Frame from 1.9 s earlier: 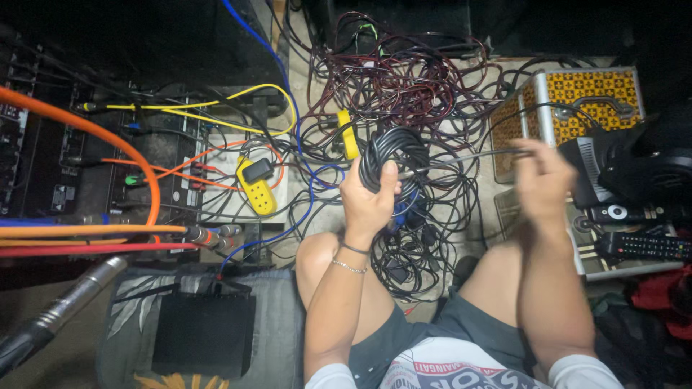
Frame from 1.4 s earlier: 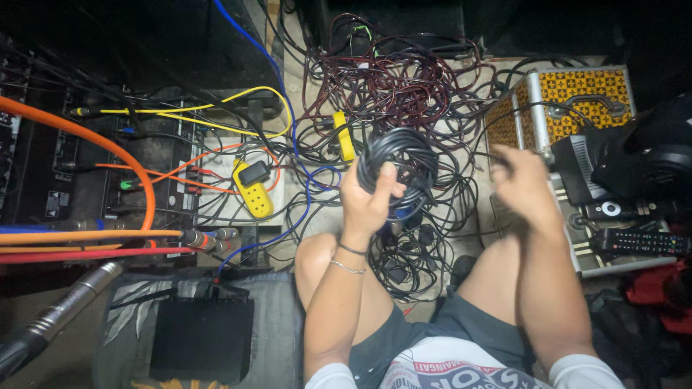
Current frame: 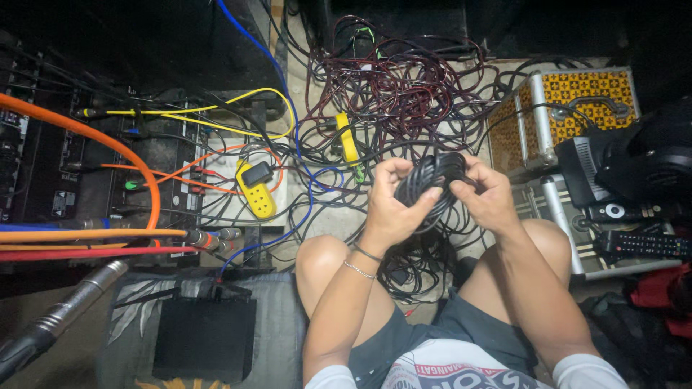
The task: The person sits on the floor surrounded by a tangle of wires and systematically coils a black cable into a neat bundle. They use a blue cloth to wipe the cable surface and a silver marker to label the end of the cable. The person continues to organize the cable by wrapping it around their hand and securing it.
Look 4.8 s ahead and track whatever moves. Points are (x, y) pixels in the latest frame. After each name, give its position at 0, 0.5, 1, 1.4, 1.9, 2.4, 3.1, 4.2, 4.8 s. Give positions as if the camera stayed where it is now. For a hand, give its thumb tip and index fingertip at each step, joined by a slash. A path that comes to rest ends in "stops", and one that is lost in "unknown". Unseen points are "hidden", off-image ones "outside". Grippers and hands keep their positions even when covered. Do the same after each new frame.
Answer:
coiled black cable with silver connector: (432, 189) (448, 177) (446, 180) (442, 183) (430, 187) (432, 188) (438, 196) (442, 204) (467, 180)
left hand: (436, 192)/(408, 165) (429, 197)/(425, 152) (411, 173)/(420, 148) (406, 167)/(421, 150) (419, 175)/(410, 153) (425, 180)/(413, 168) (422, 190)/(406, 149) (425, 192)/(422, 162) (427, 183)/(454, 182)
right hand: (457, 185)/(468, 191) (477, 168)/(476, 175) (466, 181)/(474, 195) (463, 184)/(470, 198) (470, 183)/(470, 197) (475, 182)/(468, 194) (463, 187)/(467, 199) (458, 185)/(461, 193) (509, 150)/(487, 154)

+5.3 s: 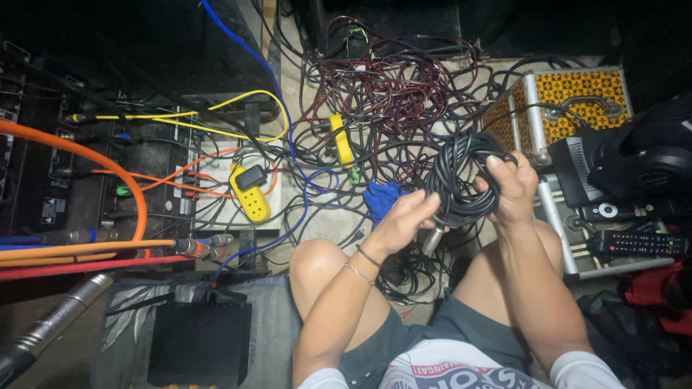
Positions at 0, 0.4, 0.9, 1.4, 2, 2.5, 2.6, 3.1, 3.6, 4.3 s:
coiled black cable with silver connector: (467, 178) (456, 185) (448, 194) (444, 199) (434, 204) (434, 204) (431, 203) (432, 186) (432, 200) (442, 201)
left hand: (434, 198)/(447, 210) (439, 202)/(444, 186) (436, 191)/(418, 158) (409, 173)/(411, 159) (399, 169)/(410, 161) (431, 186)/(426, 178) (428, 182)/(427, 172) (418, 182)/(411, 159) (417, 195)/(406, 169) (429, 200)/(434, 193)
right hand: (496, 160)/(504, 169) (483, 168)/(502, 179) (469, 176)/(491, 184) (460, 183)/(482, 190) (466, 178)/(466, 188) (458, 183)/(462, 186) (449, 190)/(459, 185) (453, 185)/(458, 153) (445, 201)/(444, 170) (462, 197)/(456, 161)

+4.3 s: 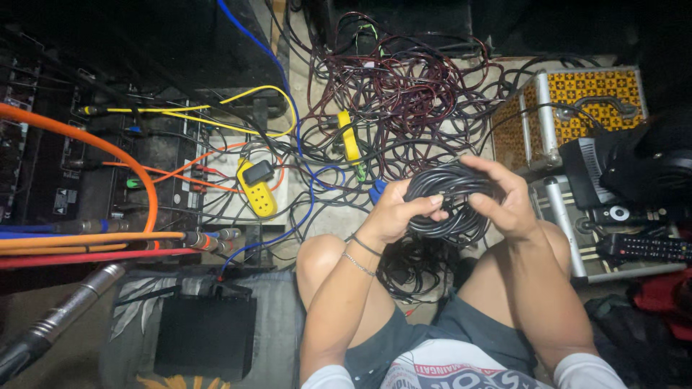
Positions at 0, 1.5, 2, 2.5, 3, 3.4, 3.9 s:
coiled black cable with silver connector: (449, 202) (440, 198) (434, 191) (416, 173) (403, 166) stops
left hand: (435, 201)/(441, 193) (437, 190)/(427, 177) (428, 181)/(427, 179) (405, 164)/(402, 164) (382, 159)/(383, 168) stops
right hand: (469, 198)/(464, 162) (472, 201)/(464, 166) (465, 194)/(462, 163) (459, 180)/(463, 167) (448, 180)/(454, 164) (438, 185)/(440, 179) (437, 188)/(434, 184)

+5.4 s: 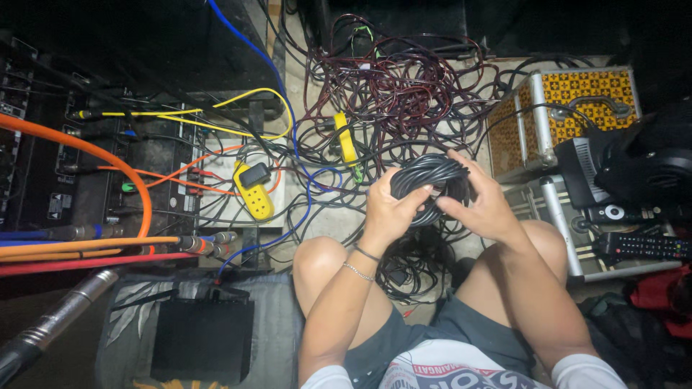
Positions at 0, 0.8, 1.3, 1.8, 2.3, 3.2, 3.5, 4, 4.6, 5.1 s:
coiled black cable with silver connector: (430, 187) (432, 192) (418, 183) (418, 200) (408, 180) (420, 189) (419, 187) (416, 180) (419, 183) (423, 183)
left hand: (429, 187)/(421, 183) (427, 188)/(419, 182) (411, 177)/(401, 169) (408, 203)/(402, 183) (401, 183)/(390, 170) (418, 186)/(408, 180) (415, 184)/(409, 178) (405, 172)/(405, 168) (414, 178)/(407, 173) (418, 181)/(410, 176)
right hand: (444, 200)/(452, 156) (439, 196)/(441, 174) (434, 196)/(436, 172) (461, 224)/(458, 186) (476, 199)/(479, 190) (469, 181)/(472, 181) (466, 176)/(465, 177) (464, 176)/(461, 171) (449, 196)/(446, 176) (454, 196)/(451, 176)

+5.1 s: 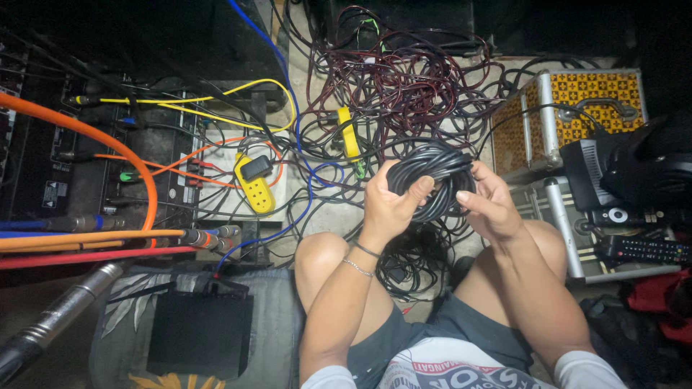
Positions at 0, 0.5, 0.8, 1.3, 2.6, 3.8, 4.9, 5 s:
coiled black cable with silver connector: (431, 182) (440, 180) (446, 177) (452, 171) (455, 172) (464, 170) (458, 162) (465, 159)
left hand: (428, 179)/(418, 173) (441, 178)/(425, 167) (438, 177)/(404, 148) (440, 193)/(449, 178) (459, 197)/(455, 177) (470, 207)/(473, 176) (465, 200)/(458, 173) (471, 199)/(462, 168)
right hand: (461, 195)/(458, 175) (444, 187)/(449, 166) (453, 183)/(459, 162) (458, 177)/(475, 161) (465, 178)/(478, 155) (484, 178)/(489, 146) (454, 178)/(451, 165) (463, 175)/(461, 162)

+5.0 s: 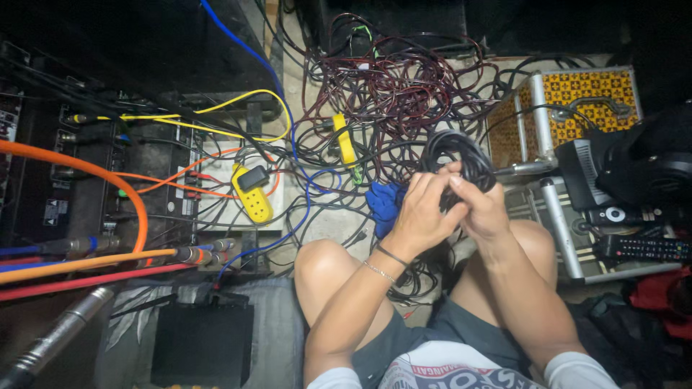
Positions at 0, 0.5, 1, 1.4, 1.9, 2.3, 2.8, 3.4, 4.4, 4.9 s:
coiled black cable with silver connector: (457, 165) (465, 168) (464, 169) (463, 170) (467, 164) (466, 167) (476, 169) (454, 177) (506, 152) (522, 155)
left hand: (464, 206)/(453, 175) (450, 201)/(451, 188) (455, 198)/(456, 192) (456, 197)/(459, 189) (451, 203)/(451, 191) (461, 217)/(454, 193) (434, 194)/(441, 196) (432, 198)/(427, 199) (387, 222)/(392, 237) (399, 188)/(389, 165)
right hand: (456, 181)/(454, 168) (458, 194)/(463, 181) (459, 189)/(458, 181) (461, 188)/(460, 178) (466, 178)/(467, 168) (463, 180)/(463, 171) (473, 181)/(475, 171) (446, 198)/(450, 190) (504, 160)/(505, 159) (515, 165)/(518, 165)

